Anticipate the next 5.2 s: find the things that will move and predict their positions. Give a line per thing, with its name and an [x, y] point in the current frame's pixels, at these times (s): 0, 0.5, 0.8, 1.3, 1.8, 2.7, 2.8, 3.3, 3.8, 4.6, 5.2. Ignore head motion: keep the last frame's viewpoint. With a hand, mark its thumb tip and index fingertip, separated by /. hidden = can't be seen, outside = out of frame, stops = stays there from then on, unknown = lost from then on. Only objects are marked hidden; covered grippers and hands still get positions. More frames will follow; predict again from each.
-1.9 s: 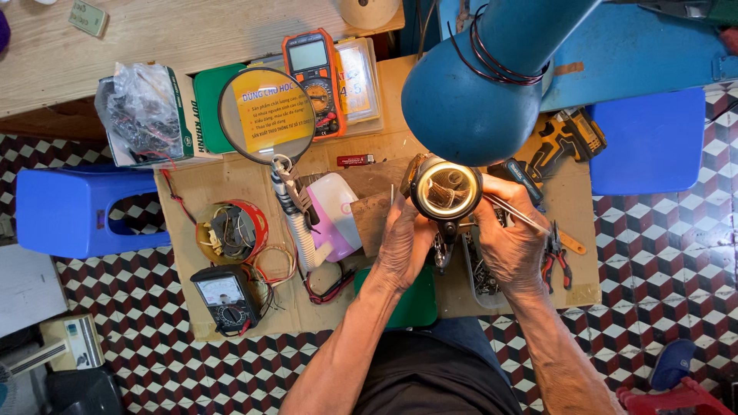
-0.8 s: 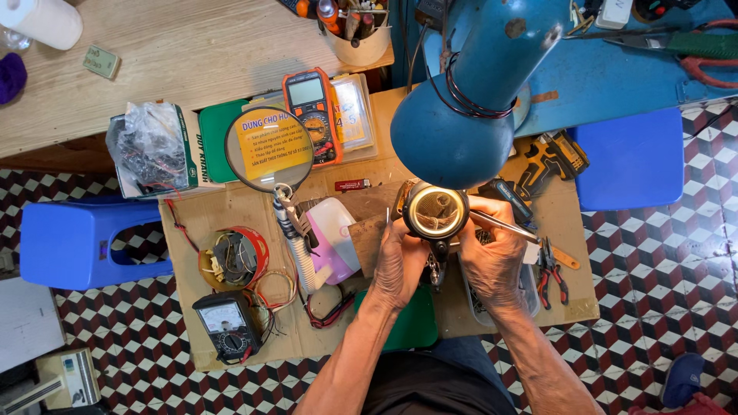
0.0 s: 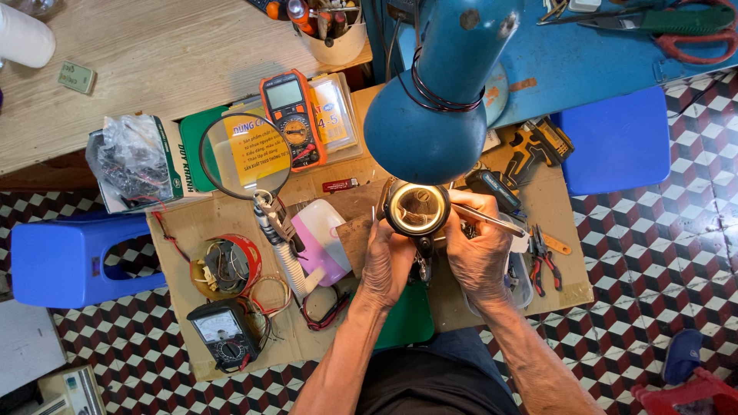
small black device with mesh grille: [414, 206] [414, 206] [413, 206] [401, 211] [392, 222] [400, 209] [400, 208] [400, 207] [405, 206] [410, 210] [408, 202]
metal tweezers: [487, 219] [479, 218] [480, 217] [616, 160] [570, 69] hidden hidden hidden hidden [570, 77] [570, 77]
crumpled white tissue: [519, 240] [519, 240] [519, 240] [519, 240] [519, 240] [519, 240] [511, 249] [522, 225] stops
purple-handled screwdriver: hidden hidden hidden [503, 279] [503, 279] [513, 292] [514, 293] [519, 299] [477, 287] [463, 278] [463, 278]
left hand: [390, 217]/[407, 197] [390, 217]/[405, 195] [390, 216]/[405, 193] [381, 221]/[400, 197] [379, 228]/[392, 207] [390, 228]/[397, 201] [392, 232]/[398, 201] [382, 230]/[399, 200] [390, 221]/[402, 207] [388, 225]/[401, 202] [387, 221]/[398, 202]
right hand: [444, 208]/[453, 198] [436, 207]/[446, 198] [439, 208]/[449, 199] [584, 175]/[565, 172] [553, 84]/[556, 56] [477, 271]/[495, 263] [484, 269]/[495, 260] [510, 305]/[514, 305] [471, 291]/[481, 292] [467, 243]/[478, 245] [498, 269]/[498, 269]

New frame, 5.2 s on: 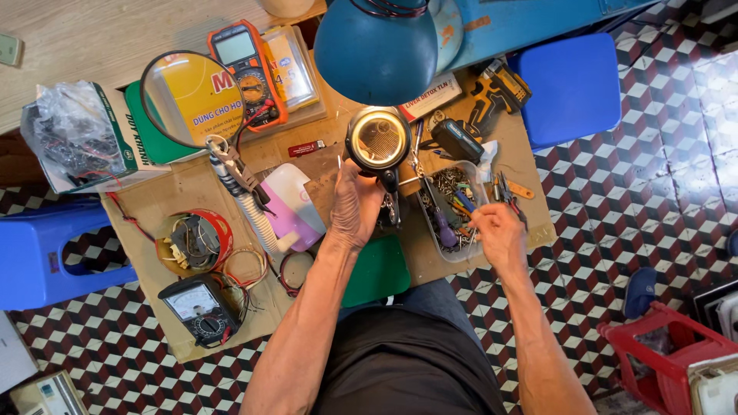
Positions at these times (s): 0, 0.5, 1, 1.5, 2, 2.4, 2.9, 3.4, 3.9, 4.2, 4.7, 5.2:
thin wooden stick: hidden hidden hidden hidden hidden hidden [502, 165] [458, 130] [448, 135] stops
right hand: [474, 213]/[474, 214] [463, 223]/[461, 222] [441, 216]/[448, 208] [434, 215]/[445, 204] [455, 212]/[457, 206] [447, 211]/[450, 213] [493, 168]/[487, 162] [427, 128]/[430, 119] [421, 133]/[424, 125] stops

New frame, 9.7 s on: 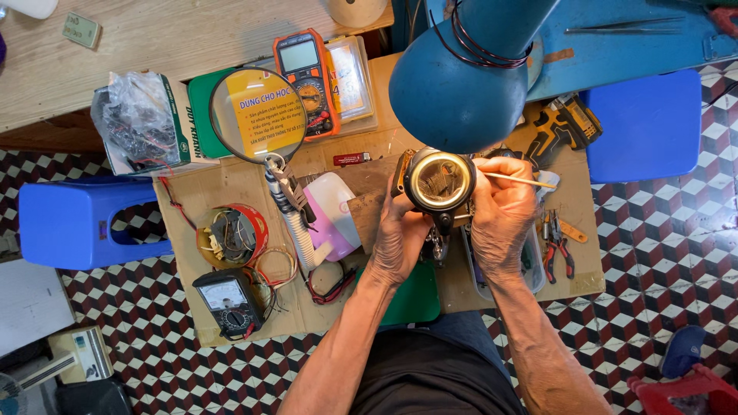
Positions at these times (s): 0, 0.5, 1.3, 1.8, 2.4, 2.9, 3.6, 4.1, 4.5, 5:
right hand: [475, 169]/[487, 163] [473, 172]/[483, 164] [476, 173]/[487, 168] [480, 170]/[488, 164] [483, 169]/[491, 163] [482, 165]/[490, 157] [482, 169]/[488, 162] [470, 174]/[475, 164] [468, 172]/[471, 162] [457, 177]/[463, 165]

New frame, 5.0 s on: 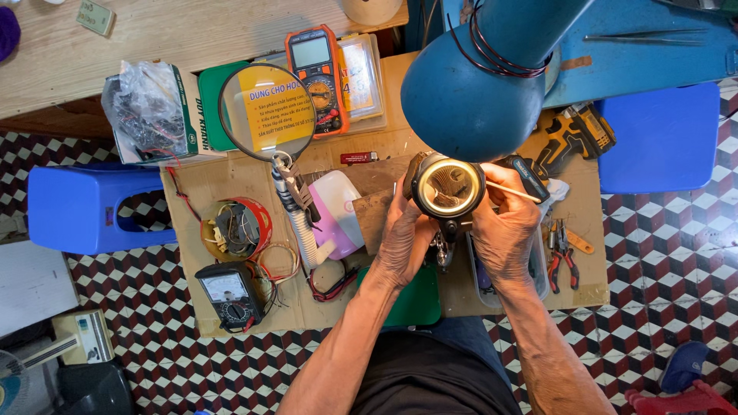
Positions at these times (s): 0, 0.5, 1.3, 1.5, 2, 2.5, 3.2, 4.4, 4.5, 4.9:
thin wooden stick: [500, 188] [494, 194] [488, 203] [488, 202] [489, 196] [493, 196] [493, 193] stops
right hand: [466, 182]/[473, 170] [462, 187]/[467, 172] [457, 191]/[463, 179] [454, 194]/[463, 184] [457, 191]/[465, 173] [463, 189]/[470, 172] [458, 189]/[466, 170] stops

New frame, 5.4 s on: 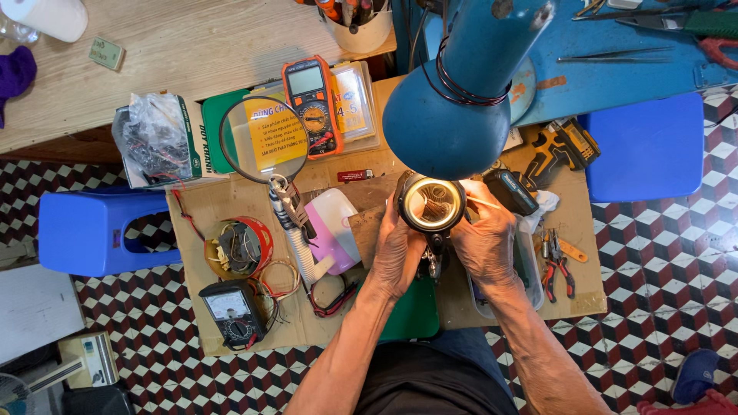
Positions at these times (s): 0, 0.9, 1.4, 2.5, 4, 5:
right hand: [441, 201]/[448, 185] [445, 202]/[454, 187] [447, 200]/[452, 186] [445, 203]/[449, 184] [449, 196]/[454, 181] [456, 196]/[457, 185]

